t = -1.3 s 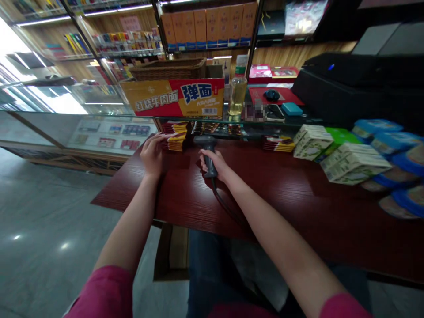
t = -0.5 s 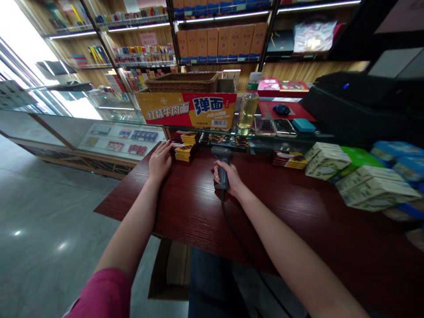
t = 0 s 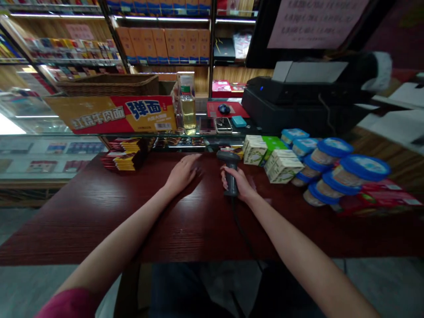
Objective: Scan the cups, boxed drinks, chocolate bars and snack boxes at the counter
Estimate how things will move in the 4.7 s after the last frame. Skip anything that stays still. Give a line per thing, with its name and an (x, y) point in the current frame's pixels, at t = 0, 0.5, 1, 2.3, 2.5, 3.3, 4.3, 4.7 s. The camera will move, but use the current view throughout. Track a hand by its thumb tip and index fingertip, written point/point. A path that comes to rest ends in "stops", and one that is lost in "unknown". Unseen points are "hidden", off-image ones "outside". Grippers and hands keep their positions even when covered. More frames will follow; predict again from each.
dark gray barcode scanner: (230, 170) (243, 165) (229, 178) (153, 172) (149, 169) (156, 170) (239, 165) (233, 176)
maroon and yellow chocolate bar: (231, 148) (224, 150) (206, 162) (118, 154) stops
maroon and yellow chocolate bar: hidden hidden (229, 150) (229, 150) (229, 150) (229, 150) (222, 153) (207, 157)
left hand: (194, 169)/(200, 155) (216, 155)/(220, 150) (198, 161)/(198, 161) (99, 162)/(105, 156) (98, 163)/(105, 156) (109, 175)/(119, 155) (217, 159)/(223, 153) (197, 156)/(199, 157)
right hand: (223, 167)/(223, 169) (236, 161)/(235, 163) (222, 175)/(222, 178) (147, 166)/(148, 169) (142, 162)/(145, 165) (148, 163)/(151, 167) (234, 158)/(233, 163) (227, 170)/(224, 173)

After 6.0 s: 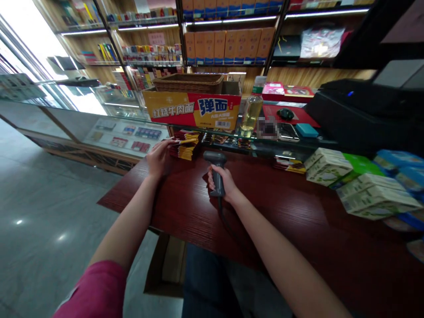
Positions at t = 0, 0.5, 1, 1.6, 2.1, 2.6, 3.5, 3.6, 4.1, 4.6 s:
dark gray barcode scanner: (217, 172) (216, 163) (222, 166) (310, 184) (313, 188) (307, 193) (242, 172) (231, 169) (223, 162) (236, 166)
maroon and yellow chocolate bar: (290, 162) (290, 162) (290, 162) (290, 162) (286, 160) (270, 168) (192, 138) (187, 139) stops
left hand: (169, 146)/(174, 141) (172, 147)/(176, 138) (180, 155)/(183, 142) (268, 172)/(274, 157) (268, 160)/(270, 158) (262, 160)/(260, 164) (179, 148)/(183, 140) (175, 147)/(179, 140) (173, 151)/(181, 137) (180, 155)/(186, 139)
right hand: (212, 165)/(211, 169) (213, 153)/(212, 158) (221, 158)/(219, 162) (306, 176)/(298, 179) (309, 178)/(300, 181) (302, 184)/(293, 189) (238, 166)/(234, 169) (227, 160)/(225, 165) (220, 153)/(218, 158) (232, 158)/(229, 162)

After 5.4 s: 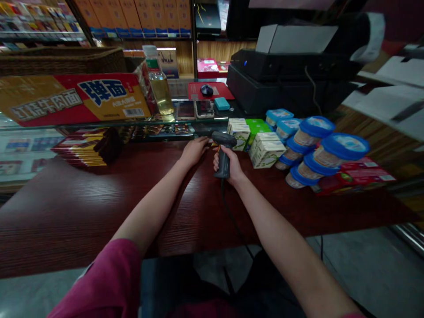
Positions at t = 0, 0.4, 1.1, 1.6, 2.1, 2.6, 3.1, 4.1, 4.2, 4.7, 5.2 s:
dark gray barcode scanner: (224, 153) (223, 155) (211, 167) (171, 171) (134, 163) (139, 162) (150, 161) (244, 164) (249, 163) (243, 166) (226, 176)
maroon and yellow chocolate bar: (212, 144) (200, 140) (187, 148) (85, 133) (75, 141) stops
white and pale green drink carton: (240, 136) (240, 136) (240, 136) (240, 136) (240, 136) (240, 136) (240, 136) (240, 136) (237, 130) (211, 147) (187, 148)
left hand: (207, 148)/(211, 139) (191, 140)/(193, 140) (176, 146)/(181, 147) (65, 142)/(76, 136) (58, 151)/(69, 144) (66, 154)/(71, 145) (74, 153)/(70, 140) (229, 144)/(236, 129) (233, 147)/(236, 134) (206, 137)/(208, 139) (185, 143)/(180, 141)
right hand: (221, 145)/(218, 151) (220, 147)/(215, 153) (205, 159)/(202, 165) (163, 163)/(164, 168) (125, 155)/(129, 160) (133, 153)/(133, 159) (143, 153)/(144, 158) (242, 157)/(236, 159) (249, 156)/(242, 158) (241, 158)/(235, 161) (223, 169)/(216, 173)

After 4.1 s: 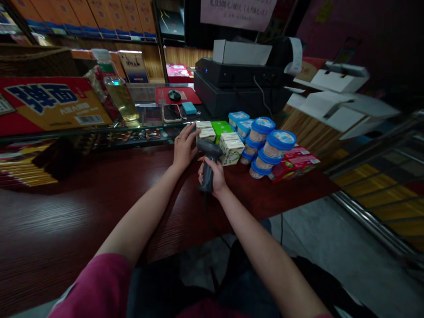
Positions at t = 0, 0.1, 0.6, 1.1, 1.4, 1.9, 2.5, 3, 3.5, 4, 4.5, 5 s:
dark gray barcode scanner: (209, 163) (213, 162) (207, 165) (192, 176) (195, 175) (196, 173) (188, 181) (188, 182) (190, 178) (181, 175) (98, 196) (86, 196)
white and pale green drink carton: (207, 135) (204, 132) (181, 150) (155, 154) (158, 160) (155, 160) (151, 153) (154, 153) (146, 155) (142, 158) (54, 198) (31, 197)
left hand: (198, 146)/(202, 132) (201, 149)/(203, 136) (173, 141)/(177, 143) (150, 149)/(147, 147) (153, 169)/(158, 147) (165, 170)/(160, 152) (152, 151)/(148, 150) (155, 152)/(149, 148) (134, 159)/(140, 148) (137, 164)/(131, 155) (32, 210)/(42, 194) (48, 204)/outside
right hand: (206, 157)/(202, 160) (211, 156)/(206, 158) (204, 158)/(200, 161) (188, 170)/(183, 175) (190, 167)/(186, 173) (191, 164)/(187, 172) (182, 175)/(179, 180) (181, 175)/(179, 181) (185, 169)/(181, 177) (173, 167)/(172, 172) (83, 190)/(91, 194) (71, 188)/(80, 193)

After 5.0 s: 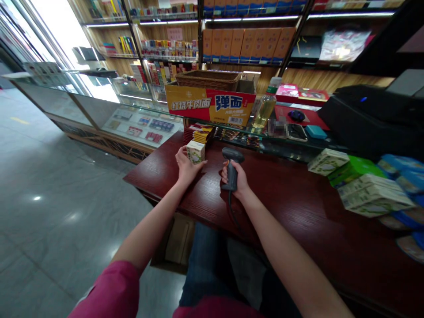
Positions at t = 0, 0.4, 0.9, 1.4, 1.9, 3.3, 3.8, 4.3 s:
dark gray barcode scanner: (231, 168) (233, 169) (238, 171) (320, 184) (341, 180) (302, 190) (298, 190) (308, 188)
white and pale green drink carton: (195, 153) (184, 144) (184, 141) stops
white and pale green drink carton: (327, 163) (327, 163) (327, 163) (327, 163) (330, 157) (264, 159) (258, 155) (265, 162)
left hand: (202, 161)/(185, 146) (189, 150)/(178, 142) (191, 149)/(176, 139) (273, 166)/(272, 149) (316, 170)/(315, 162) (264, 164)/(256, 156) (258, 156)/(250, 156) (259, 165)/(256, 160)
right hand: (230, 160)/(227, 164) (231, 161)/(228, 165) (239, 162)/(234, 166) (319, 173)/(309, 177) (347, 170)/(334, 176) (299, 182)/(290, 186) (294, 181)/(288, 186) (307, 178)/(297, 183)

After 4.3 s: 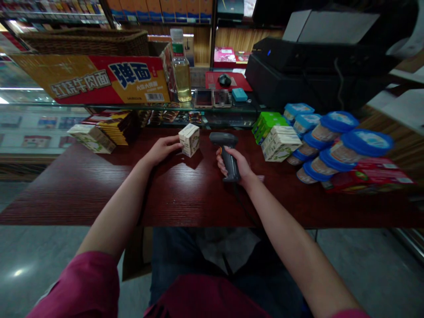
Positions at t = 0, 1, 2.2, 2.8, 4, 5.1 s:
dark gray barcode scanner: (228, 155) (225, 156) (156, 160) (180, 165) (293, 181) (210, 143)
white and pale green drink carton: (189, 140) (183, 136) (108, 141) (105, 140) hidden (111, 139)
white and pale green drink carton: (282, 148) (282, 148) (282, 148) (282, 148) (280, 146) (178, 130)
left hand: (184, 145)/(186, 139) (193, 146)/(179, 130) (122, 149)/(95, 143) (124, 145)/(86, 140) (270, 152)/(266, 142) (177, 136)/(170, 131)
right hand: (224, 146)/(220, 153) (221, 148)/(218, 154) (148, 152)/(149, 159) (172, 157)/(172, 164) (294, 174)/(285, 175) (204, 135)/(203, 141)

